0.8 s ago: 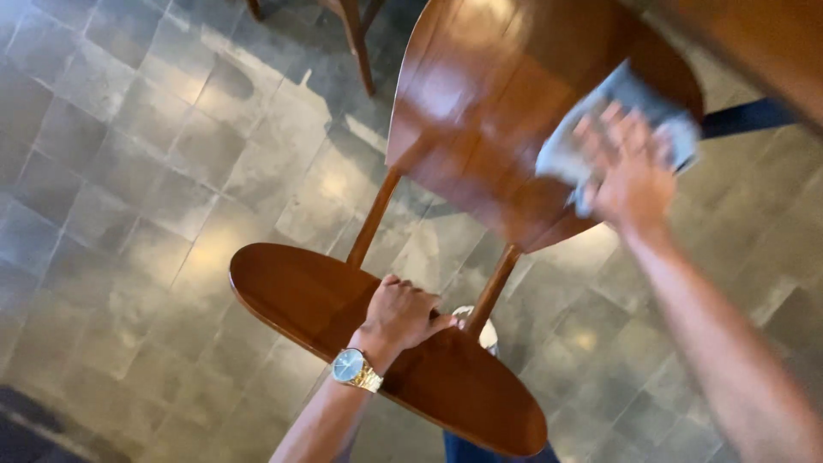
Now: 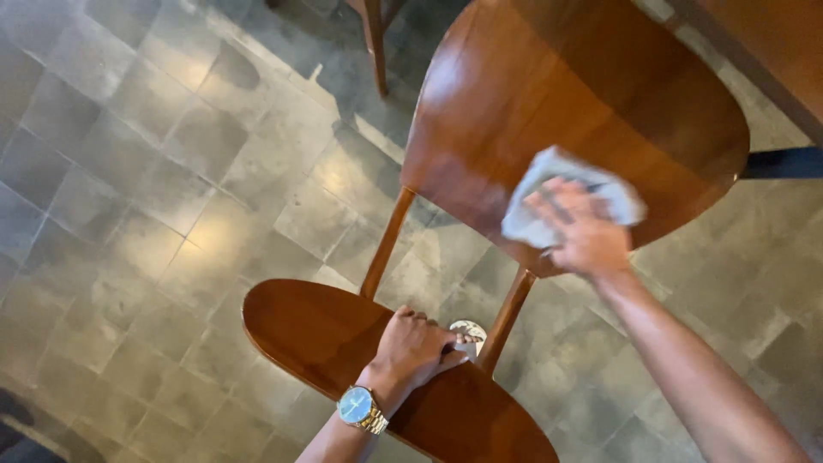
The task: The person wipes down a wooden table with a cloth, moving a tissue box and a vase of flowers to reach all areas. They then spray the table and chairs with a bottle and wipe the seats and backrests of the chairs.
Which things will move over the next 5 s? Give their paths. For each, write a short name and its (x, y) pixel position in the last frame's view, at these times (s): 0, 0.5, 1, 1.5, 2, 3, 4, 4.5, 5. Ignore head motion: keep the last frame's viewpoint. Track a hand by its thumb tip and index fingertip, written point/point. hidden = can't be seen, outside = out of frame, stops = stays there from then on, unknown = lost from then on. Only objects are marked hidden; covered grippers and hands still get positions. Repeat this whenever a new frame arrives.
grey cleaning cloth: (566, 195) (443, 77) (609, 193) (527, 229) (498, 334) (590, 392) (724, 247) outside outside
wooden chair with oval backrest: (527, 174) (538, 191) (518, 193) (516, 174) (547, 200) (557, 229) (569, 154) stops
left hand: (464, 361)/(448, 349) (460, 360)/(441, 356) (454, 350)/(440, 349) (469, 356)/(451, 338) (486, 342)/(469, 296) (539, 372)/(513, 341) (224, 171)/(242, 156) outside outside
right hand: (558, 249)/(530, 199) (442, 128)/(409, 88) (587, 231)/(574, 186) (529, 263)/(497, 232) (500, 359)/(482, 315) (562, 387)/(558, 350) (644, 248)/(712, 136) outside outside

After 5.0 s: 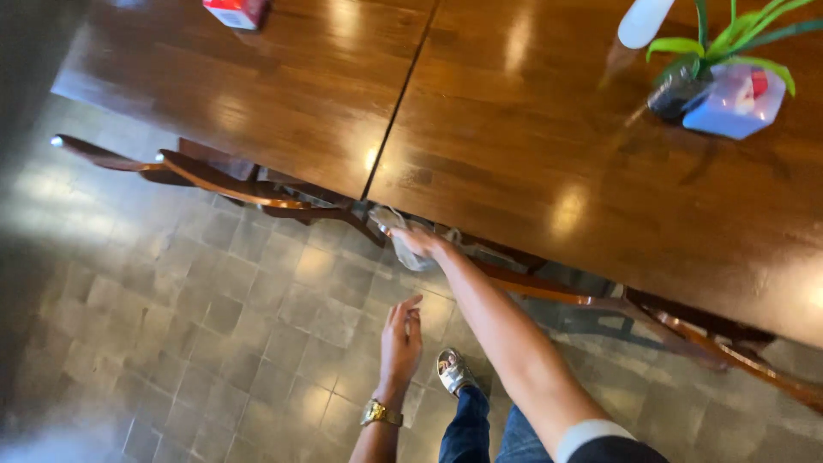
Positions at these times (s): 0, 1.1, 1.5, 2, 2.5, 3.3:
grey cleaning cloth: (409, 242) (529, 344) (570, 372) (530, 274) (465, 201) (514, 345)
wooden chair with oval backrest: (489, 264) (503, 273) (487, 269) (481, 262) (491, 282) (478, 273)
left hand: (415, 312)/(419, 296) (493, 330)/(482, 309) (491, 377)/(476, 361) (486, 399)/(471, 380) (491, 412)/(478, 391) (489, 412)/(475, 381)
right hand: (392, 231)/(391, 236) (505, 349)/(509, 333) (565, 358)/(555, 346) (547, 301)/(520, 282) (458, 231)/(445, 204) (507, 355)/(507, 351)

